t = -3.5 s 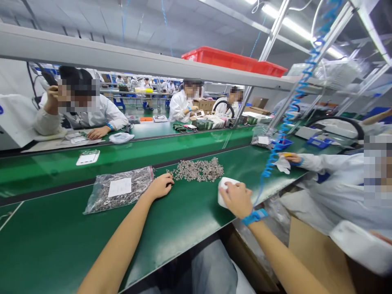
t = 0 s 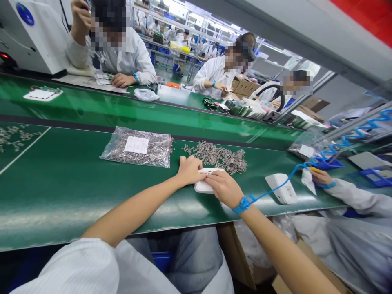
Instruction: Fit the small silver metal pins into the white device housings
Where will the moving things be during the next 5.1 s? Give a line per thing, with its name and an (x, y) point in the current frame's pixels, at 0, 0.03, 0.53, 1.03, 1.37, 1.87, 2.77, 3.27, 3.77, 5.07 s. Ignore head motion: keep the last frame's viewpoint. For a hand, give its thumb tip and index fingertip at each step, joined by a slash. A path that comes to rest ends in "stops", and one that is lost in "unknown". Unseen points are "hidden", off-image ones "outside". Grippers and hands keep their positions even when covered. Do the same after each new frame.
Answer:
white device housing: (209, 180) (209, 180) (209, 184) (206, 190) (206, 190) (154, 187) (22, 180) stops
white device housing: (282, 189) (282, 189) (282, 189) (282, 189) (282, 189) (282, 189) (222, 197) (200, 193) (198, 191) (196, 193)
left hand: (204, 174)/(200, 172) (203, 174)/(199, 172) (197, 176)/(195, 175) (199, 184)/(194, 181) (199, 185)/(195, 181) unknown
right hand: (210, 181)/(203, 182) (209, 181)/(203, 182) (235, 183)/(230, 182) (206, 189)/(206, 189) (206, 188)/(204, 187) (263, 184)/(287, 179) (205, 188)/(209, 186) (172, 148)/(170, 150) (176, 149)/(172, 150) (192, 179)/(193, 180)

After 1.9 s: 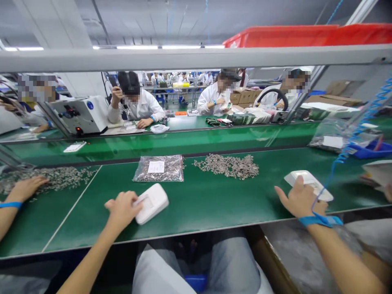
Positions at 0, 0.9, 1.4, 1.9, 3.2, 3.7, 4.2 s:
white device housing: (174, 197) (94, 199) stops
white device housing: (309, 185) (238, 202) (216, 201) (213, 199) (211, 200) (209, 198) (209, 198)
right hand: (277, 184)/(302, 175) (218, 194)/(221, 193) (185, 165)/(184, 167) (188, 165)/(185, 167) (206, 188)/(206, 189) (207, 195)/(205, 195) (208, 195)/(204, 194)

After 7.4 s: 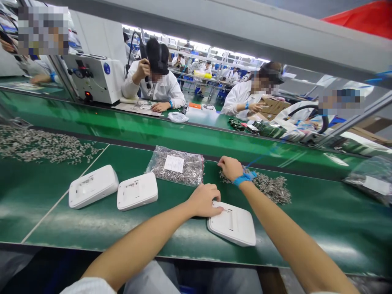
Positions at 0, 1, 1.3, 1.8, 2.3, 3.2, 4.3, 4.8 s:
white device housing: (232, 224) (233, 227) (231, 225) (234, 224) (237, 223) (240, 222) (127, 189) (127, 189)
white device housing: hidden (332, 237) (332, 237) (332, 237) (332, 237) (332, 237) (345, 239) (256, 214)
left hand: (222, 209)/(217, 202) (219, 208)/(215, 207) (221, 210)/(216, 206) (223, 212)/(217, 208) (224, 212)/(219, 209) (225, 213)/(218, 212) (223, 184)/(223, 182) (221, 181)/(220, 182)
right hand: (220, 165)/(220, 166) (227, 210)/(227, 211) (233, 216)/(232, 219) (234, 214)/(234, 219) (236, 219)/(230, 219) (232, 224)/(227, 226) (318, 227)/(336, 231) (240, 187)/(238, 184)

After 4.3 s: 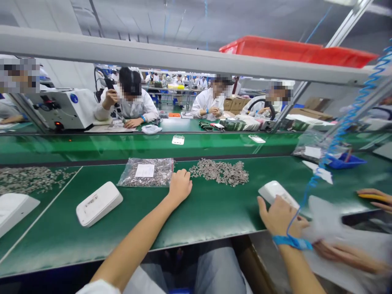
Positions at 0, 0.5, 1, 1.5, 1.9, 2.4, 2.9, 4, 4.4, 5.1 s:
white device housing: (279, 198) (218, 198) stops
small silver metal pin: hidden hidden (195, 166) (201, 168) (203, 166) (204, 170) (203, 170) (204, 171) (204, 169) (205, 169)
left hand: (188, 180)/(188, 177) (185, 177)/(186, 178) (193, 167)/(195, 169) (199, 169)/(202, 169) (199, 169)/(201, 168) (200, 170)/(204, 169) stops
right hand: (261, 195)/(275, 195) (199, 178)/(198, 176) (195, 165)/(198, 167) (201, 167)/(203, 169) (203, 165)/(205, 168) (204, 168)/(208, 171) (205, 168)/(207, 171) (203, 172)/(207, 174) (204, 170)/(207, 170) (205, 168)/(209, 169)

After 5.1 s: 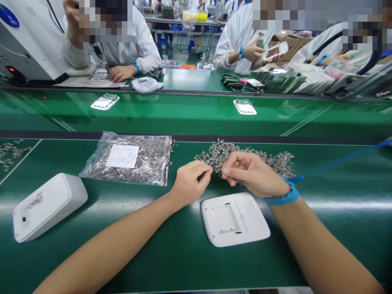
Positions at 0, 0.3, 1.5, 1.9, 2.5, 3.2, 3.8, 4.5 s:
small silver metal pin: (221, 171) (219, 174) (223, 205) (220, 211) (219, 210) hidden hidden hidden
left hand: (209, 169)/(214, 173) (209, 170)/(214, 175) (210, 179)/(210, 180) (215, 189)/(205, 195) (214, 198)/(202, 205) (218, 208)/(207, 208) (219, 209)/(206, 208) (222, 208)/(211, 208)
right hand: (222, 173)/(228, 172) (219, 176)/(226, 175) (229, 202)/(227, 209) (227, 208)/(227, 214) (220, 202)/(229, 207) (236, 223)/(227, 223) stops

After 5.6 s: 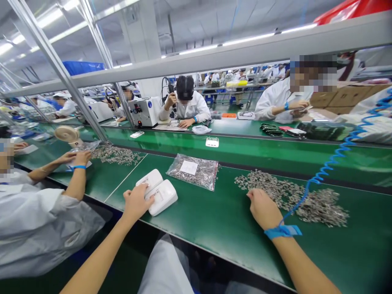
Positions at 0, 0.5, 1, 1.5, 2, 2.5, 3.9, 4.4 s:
white device housing: (162, 198) (142, 180) stops
left hand: (151, 195)/(148, 186) (181, 173)/(180, 169) (217, 180)/(218, 182) (222, 176)/(224, 177) (221, 174)/(223, 171) (222, 176)/(223, 174) (219, 172)/(215, 169) (223, 176)/(219, 172)
right hand: (250, 194)/(249, 198) (225, 180)/(224, 182) (226, 178)/(225, 179) (229, 172)/(230, 174) (222, 179)/(221, 178) (222, 179)/(222, 180) (223, 178)/(224, 176) (221, 178)/(223, 177)

